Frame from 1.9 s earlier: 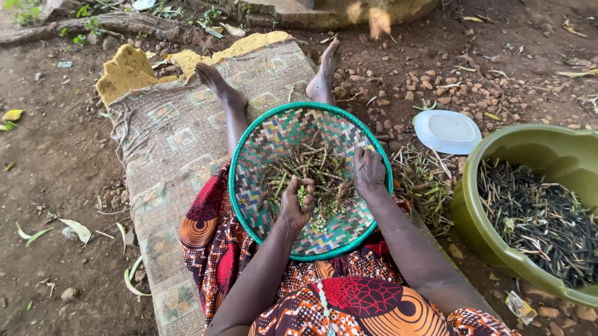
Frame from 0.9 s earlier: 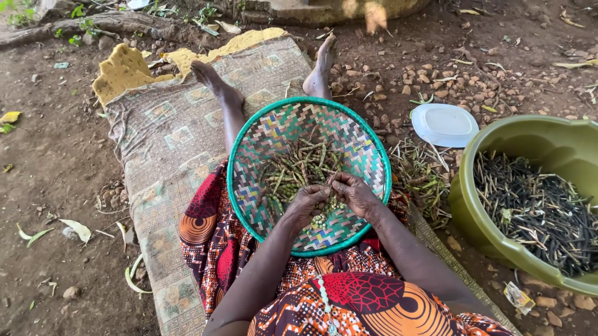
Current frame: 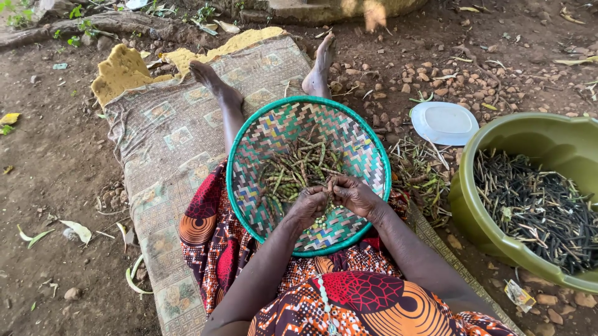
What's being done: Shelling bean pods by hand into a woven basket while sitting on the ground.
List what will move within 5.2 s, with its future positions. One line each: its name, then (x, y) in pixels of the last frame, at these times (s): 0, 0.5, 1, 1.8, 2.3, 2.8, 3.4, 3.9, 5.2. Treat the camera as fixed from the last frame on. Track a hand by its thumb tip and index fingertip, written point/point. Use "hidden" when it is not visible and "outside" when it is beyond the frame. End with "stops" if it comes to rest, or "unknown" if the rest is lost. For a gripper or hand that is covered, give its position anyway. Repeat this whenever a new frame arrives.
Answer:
left hand: (330, 197)/(330, 195) (329, 190)/(330, 192) (330, 193)/(334, 193) (330, 196)/(331, 196) (329, 196)/(329, 198) (326, 195)/(328, 196) (329, 196)/(328, 199) (318, 189)/(319, 191) (332, 196)/(329, 195)
right hand: (331, 185)/(330, 189) (332, 179)/(334, 182) (331, 183)/(336, 185) (330, 184)/(333, 185) (330, 184)/(333, 188) (327, 189)/(330, 186) (332, 194)/(332, 187) (338, 196)/(338, 184) (333, 184)/(333, 185)

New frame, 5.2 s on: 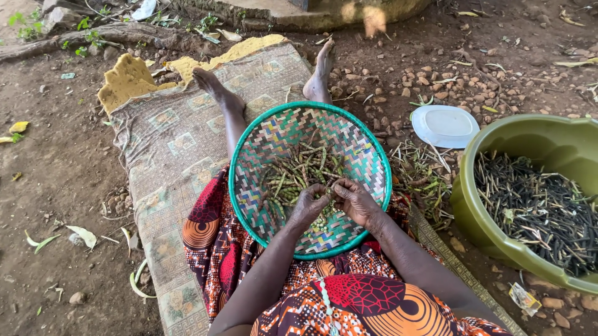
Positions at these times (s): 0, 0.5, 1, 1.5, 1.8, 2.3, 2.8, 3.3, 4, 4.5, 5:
left hand: (332, 198)/(329, 197) (328, 198)/(327, 197) (321, 191)/(320, 191) (318, 192)/(312, 194) (321, 194)/(321, 197) (326, 191)/(323, 197) (335, 189)/(333, 193) (329, 197)/(329, 200) (301, 177)/(310, 184) (310, 178)/(322, 177) (313, 185)/(319, 190)
right hand: (333, 186)/(334, 187) (334, 188)/(332, 189) (329, 193)/(329, 190) (333, 187)/(329, 185) (331, 190)/(330, 187) (334, 187)/(332, 189) (334, 187)/(332, 185) (333, 190)/(329, 189) (344, 191)/(335, 191) (423, 174)/(428, 159) (342, 189)/(338, 182)

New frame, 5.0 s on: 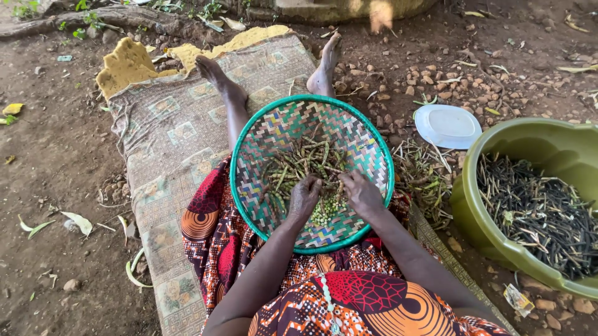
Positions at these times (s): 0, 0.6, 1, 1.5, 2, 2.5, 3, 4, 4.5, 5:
tan bean pod: (335, 171) (328, 185) (343, 180) (342, 185) (340, 182) (340, 185) (333, 192) hidden hidden hidden
left hand: (316, 181)/(322, 185) (325, 184)/(322, 179) (333, 187)/(338, 187) (334, 195)/(335, 196) (331, 192)/(332, 198) (338, 187)/(334, 195) (333, 195)/(332, 192) (294, 170)/(305, 168) (296, 169)/(309, 170) (321, 178)/(323, 175)
right hand: (345, 186)/(341, 179) (338, 185)/(336, 184) (340, 180)/(340, 182) (339, 182)/(335, 189) (334, 186)/(331, 181) (339, 183)/(331, 183) (340, 195)/(331, 196) (360, 190)/(354, 189) (323, 190)/(325, 189) (329, 175)/(324, 177)

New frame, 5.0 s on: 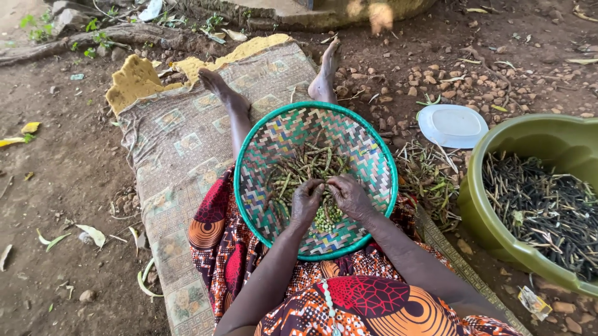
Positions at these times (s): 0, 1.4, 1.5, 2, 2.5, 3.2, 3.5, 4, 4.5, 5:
mottled green bean pod: (325, 185) (338, 179) (340, 179) (334, 184) (333, 185) (332, 190) (330, 190) (330, 192) (333, 188) (342, 190)
left hand: (322, 184)/(324, 181) (335, 194)/(338, 193) (336, 192)/(337, 189) (335, 193)/(335, 197) (334, 192)/(336, 197) (334, 201)/(331, 201) (330, 194)/(330, 197) (327, 193)/(328, 198) (327, 195)/(328, 199) (312, 187)/(308, 192)
right hand: (330, 181)/(326, 183) (334, 182)/(333, 184) (336, 180)/(335, 181) (333, 185)/(331, 184) (334, 184)/(332, 184) (333, 189)/(330, 190) (331, 185)/(332, 185) (330, 191)/(330, 185) (332, 194)/(331, 185) (339, 197)/(336, 184)

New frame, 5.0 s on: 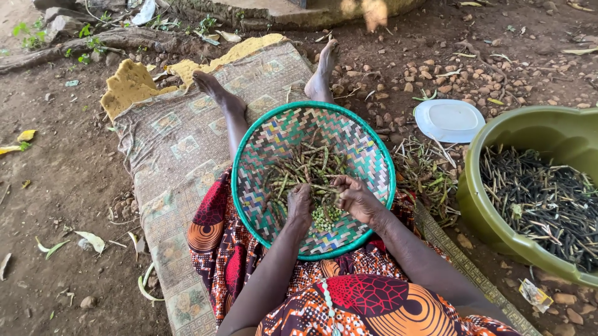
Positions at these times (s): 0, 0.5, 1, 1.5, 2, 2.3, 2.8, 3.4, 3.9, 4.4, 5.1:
mottled green bean pod: (340, 189) (351, 190) (339, 195) (354, 198) hidden hidden hidden hidden hidden hidden hidden
slender brownish bean pod: hidden hidden hidden hidden hidden hidden (335, 180) (334, 190) (334, 192) (334, 186) (332, 186)
left hand: (310, 187)/(307, 192) (310, 185)/(313, 191) (337, 195)/(337, 206) (335, 204)/(343, 200) (313, 187)/(321, 185) (313, 183)/(320, 187) (324, 184)/(328, 183) (334, 195)/(336, 197) (334, 197)/(333, 201) (329, 195)/(330, 197) (328, 192)/(326, 197)
right hand: (338, 196)/(334, 184) (348, 195)/(342, 186) (338, 194)/(337, 195) (347, 196)/(347, 198) (418, 194)/(415, 170) (339, 181)/(335, 173) (336, 175)/(336, 169) (335, 183)/(333, 181) stops

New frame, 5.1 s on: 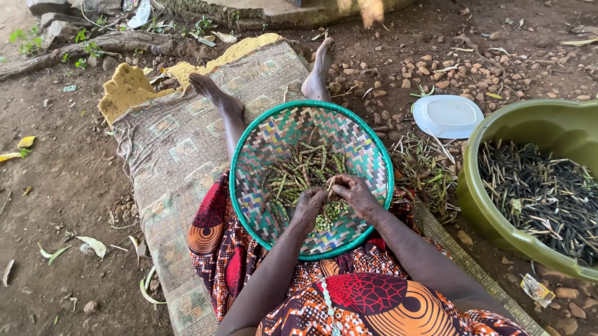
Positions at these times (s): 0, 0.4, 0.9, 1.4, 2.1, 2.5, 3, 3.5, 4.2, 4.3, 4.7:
slender brownish bean pod: (331, 187) (327, 187) (330, 186) (326, 193) (350, 178) hidden hidden hidden hidden hidden hidden
dark bean pod: hidden hidden hidden hidden hidden (344, 179) (332, 193) (334, 195) (330, 191) stops
right hand: (331, 186)/(327, 182) (329, 185)/(326, 181) (326, 189)/(323, 189) (324, 193)/(321, 191) (349, 171)/(345, 182) (345, 176)/(345, 176) (330, 187)/(330, 190) stops

